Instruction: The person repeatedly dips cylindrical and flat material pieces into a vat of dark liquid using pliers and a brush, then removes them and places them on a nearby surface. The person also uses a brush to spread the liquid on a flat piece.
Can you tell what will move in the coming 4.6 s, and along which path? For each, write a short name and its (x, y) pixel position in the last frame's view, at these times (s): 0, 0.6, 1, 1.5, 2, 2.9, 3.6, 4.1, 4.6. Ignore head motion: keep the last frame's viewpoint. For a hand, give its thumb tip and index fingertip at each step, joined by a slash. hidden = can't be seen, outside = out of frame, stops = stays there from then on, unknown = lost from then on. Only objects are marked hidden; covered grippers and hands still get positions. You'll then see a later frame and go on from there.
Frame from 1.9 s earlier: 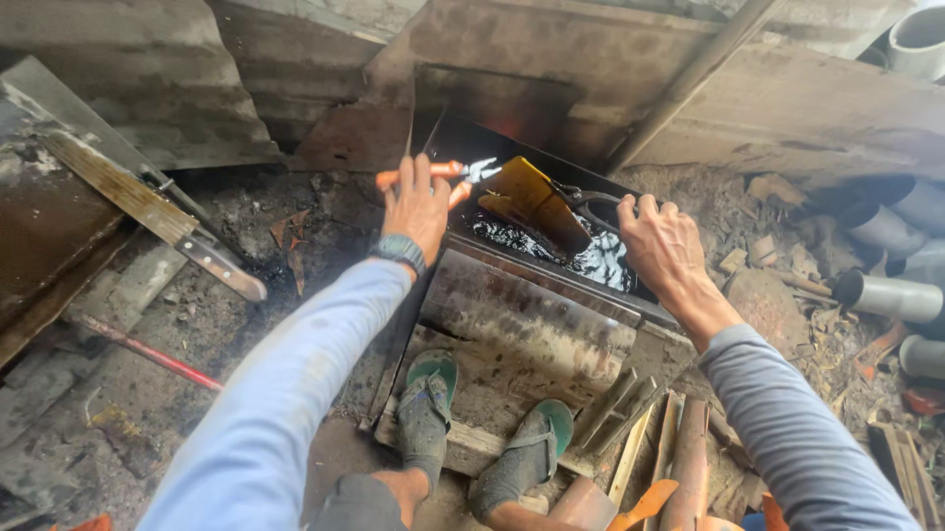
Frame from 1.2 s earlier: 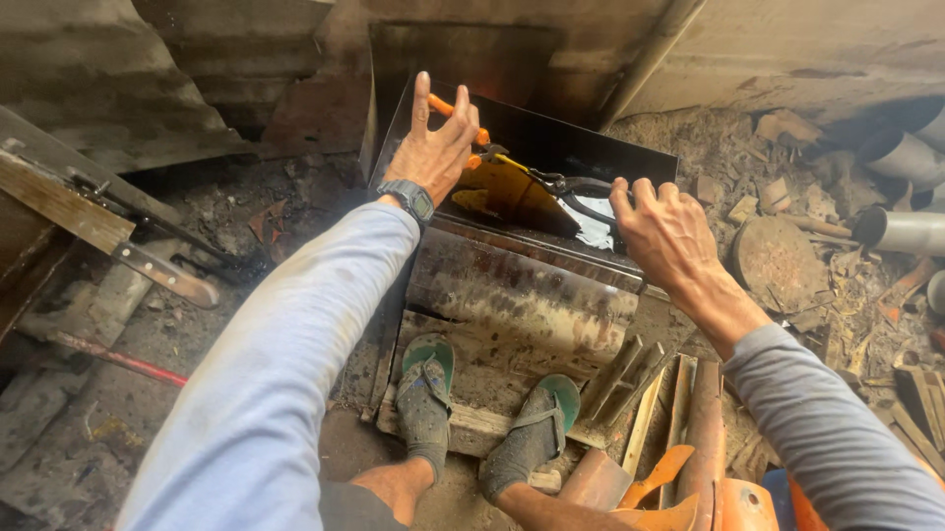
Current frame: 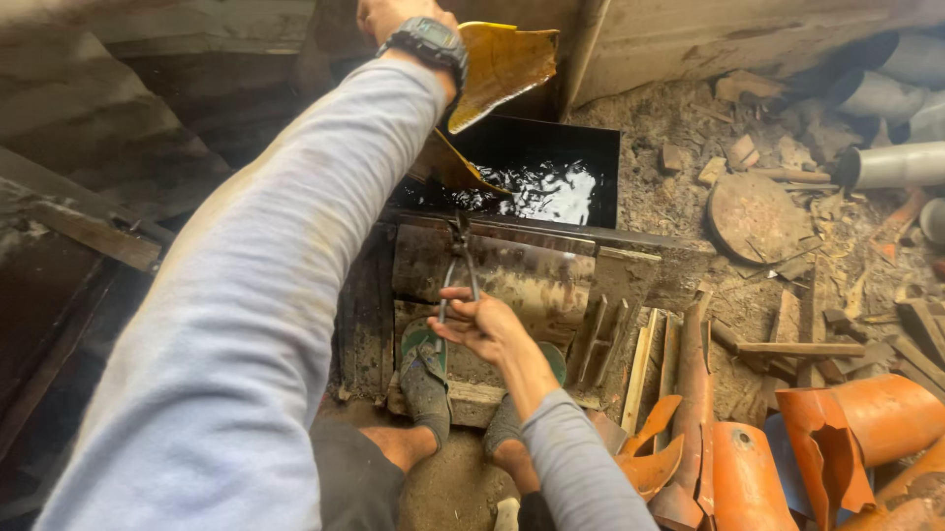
orange-handled pliers: hidden hidden hidden hidden (429, 9) (336, 141) (356, 160) (289, 323) outside
long black flat-jawed metal tongs: (461, 263) (420, 258) (397, 246) (400, 249) (485, 248) (502, 260) (512, 264) (537, 294) (303, 430)
torn yellow plastic sheet: (461, 121) (457, 117) (454, 120) (464, 128) (472, 119) (413, 186) (418, 196) (385, 280) (99, 490)
left hand: (442, 40)/(422, 41) (482, 21)/(461, 20) (488, 14)/(466, 10) (465, 14)/(444, 6) (401, 18)/(376, 16) (321, 150)/(305, 148) (349, 165)/(327, 170) (287, 351)/(281, 331) outside
right hand: (460, 300)/(445, 295) (408, 292)/(403, 285) (383, 281)/(378, 275) (373, 278)/(376, 267) (489, 303)/(471, 294) (534, 306)/(511, 301) (546, 306)/(522, 297) (600, 367)/(566, 346) (417, 512)/(384, 493)

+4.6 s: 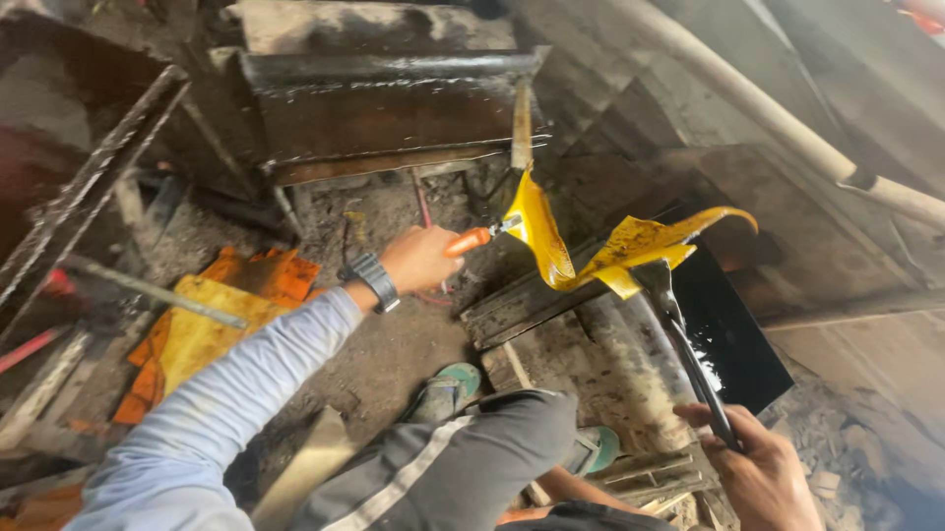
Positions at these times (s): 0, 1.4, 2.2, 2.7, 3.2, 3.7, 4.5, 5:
orange-handled pliers: (475, 237) (366, 261) (363, 302) (358, 301) (357, 301) (347, 293) (306, 250) (373, 224)
long black flat-jawed metal tongs: (684, 347) (626, 302) (602, 303) (604, 308) (592, 309) (568, 304) (557, 274) (613, 268)
torn yellow plastic sheet: (583, 263) (500, 213) (473, 216) (471, 218) (474, 219) (460, 226) (427, 188) (476, 184)
left hand: (459, 265)/(455, 255) (366, 287)/(356, 298) (367, 325)/(359, 338) (362, 328)/(351, 341) (359, 332)/(348, 346) (349, 319)/(340, 328) (313, 278)/(314, 285) (375, 256)/(361, 270)
right hand: (705, 442)/(687, 416) (634, 398)/(618, 379) (614, 403)/(600, 385) (616, 408)/(604, 392) (604, 400)/(593, 383) (582, 388)/(567, 370) (569, 363)/(553, 341) (618, 365)/(606, 342)

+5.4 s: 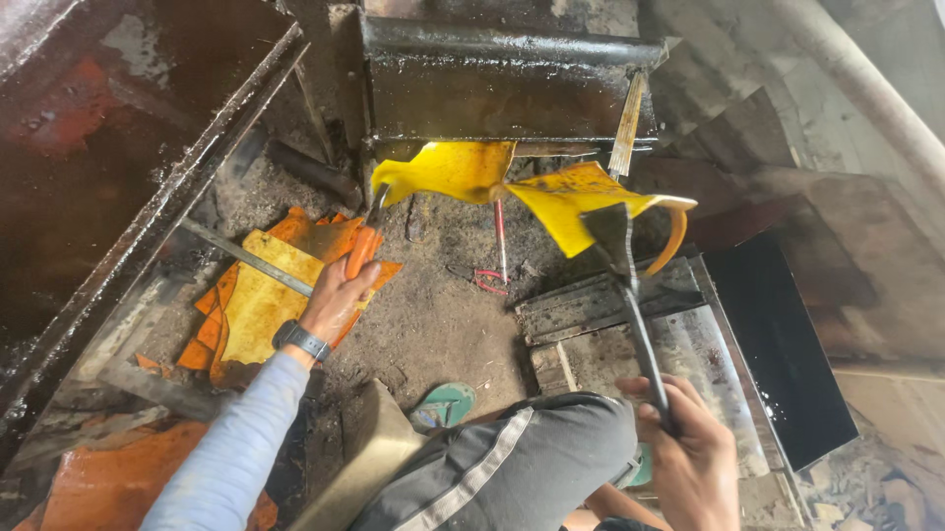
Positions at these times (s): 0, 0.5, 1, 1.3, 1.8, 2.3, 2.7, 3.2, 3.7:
orange-handled pliers: (366, 239) (382, 261) (420, 280) (455, 294) (477, 262) (411, 186) (399, 223) (456, 239) (456, 250)
long black flat-jawed metal tongs: (632, 310) (629, 312) (623, 314) (686, 327) (689, 314) (614, 293) (559, 298) (561, 310) (568, 316)
torn yellow plastic sheet: (509, 186) (498, 193) (501, 197) (546, 199) (583, 192) (537, 187) (514, 193) (502, 201) (505, 199)
left hand: (379, 269)/(376, 274) (400, 285)/(402, 294) (437, 308)/(439, 312) (473, 321)/(476, 331) (486, 281)/(484, 289) (416, 212)/(414, 211) (405, 246)/(406, 247) (467, 259)/(465, 258) (467, 272)/(463, 265)
right hand: (642, 415)/(626, 394) (655, 414)/(635, 387) (657, 429)/(639, 389) (709, 434)/(692, 408) (695, 410)/(681, 386) (613, 378)/(602, 357) (566, 389)/(555, 361) (567, 394)/(556, 377) (572, 400)/(562, 384)

